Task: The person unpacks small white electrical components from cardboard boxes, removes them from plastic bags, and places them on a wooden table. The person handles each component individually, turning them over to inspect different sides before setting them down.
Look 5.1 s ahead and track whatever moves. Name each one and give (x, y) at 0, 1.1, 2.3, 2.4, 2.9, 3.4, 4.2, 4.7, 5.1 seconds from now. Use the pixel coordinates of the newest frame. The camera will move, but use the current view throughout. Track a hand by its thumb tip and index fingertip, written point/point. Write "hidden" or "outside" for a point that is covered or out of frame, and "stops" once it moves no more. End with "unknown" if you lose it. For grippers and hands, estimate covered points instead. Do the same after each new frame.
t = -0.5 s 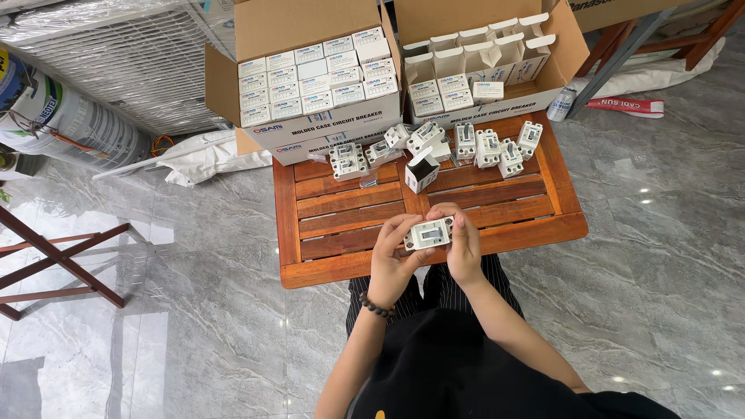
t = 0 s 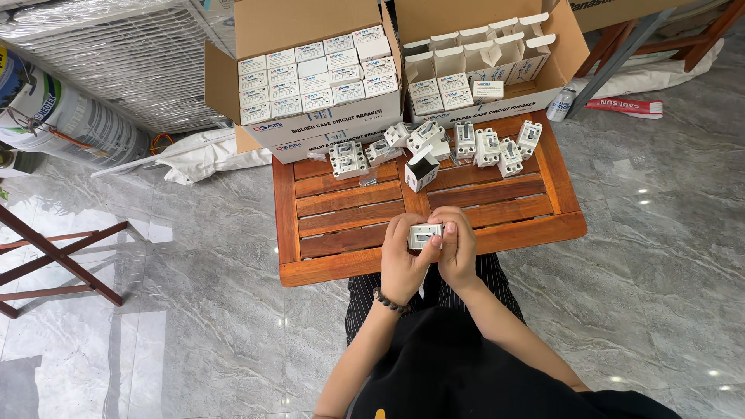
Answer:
white circuit breaker: (427, 235) (416, 217) (421, 217) (423, 217) (418, 220) (426, 219) (429, 242) (445, 244) (432, 226)
left hand: (440, 234)/(425, 223) (397, 237)/(399, 210) (406, 237)/(408, 214) (407, 239)/(407, 215) (403, 239)/(406, 219) (413, 243)/(412, 220) (416, 235)/(411, 216) (426, 251)/(429, 225) (417, 240)/(416, 213)
right hand: (452, 222)/(430, 224) (436, 228)/(440, 202) (425, 244)/(434, 198) (429, 245)/(436, 200) (427, 251)/(436, 206) (433, 248)/(440, 203) (436, 265)/(425, 223) (483, 227)/(439, 243) (453, 233)/(444, 215)

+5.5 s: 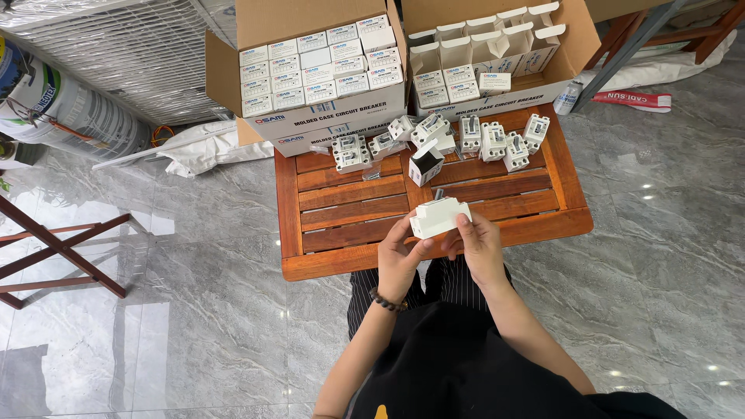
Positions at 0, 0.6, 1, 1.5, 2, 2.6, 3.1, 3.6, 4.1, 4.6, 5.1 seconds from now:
white circuit breaker: (440, 216) (432, 227) (425, 222) (431, 220) (411, 222) (399, 215) (413, 178) (412, 184) (420, 185) stops
small white cardboard box with flaps: (426, 166) (426, 166) (426, 166) (426, 166) (426, 166) (418, 170) (422, 195) stops
left hand: (432, 238)/(416, 209) (435, 239)/(415, 220) (424, 233)/(415, 219) (427, 242)/(405, 214) (408, 241)/(386, 213) (397, 233)/(377, 208) (410, 188)/(402, 168) (407, 193)/(407, 161) (414, 197)/(421, 168) (413, 200)/(418, 179) (382, 185)/(385, 173)
right hand: (459, 214)/(445, 211) (444, 217)/(426, 222) (458, 223)/(444, 206) (454, 222)/(447, 199) (453, 186)/(451, 174) (428, 158)/(429, 140) (436, 180)/(439, 177) (436, 179)/(428, 162) (443, 183)/(432, 166) (442, 184)/(432, 163) (433, 190)/(429, 166)

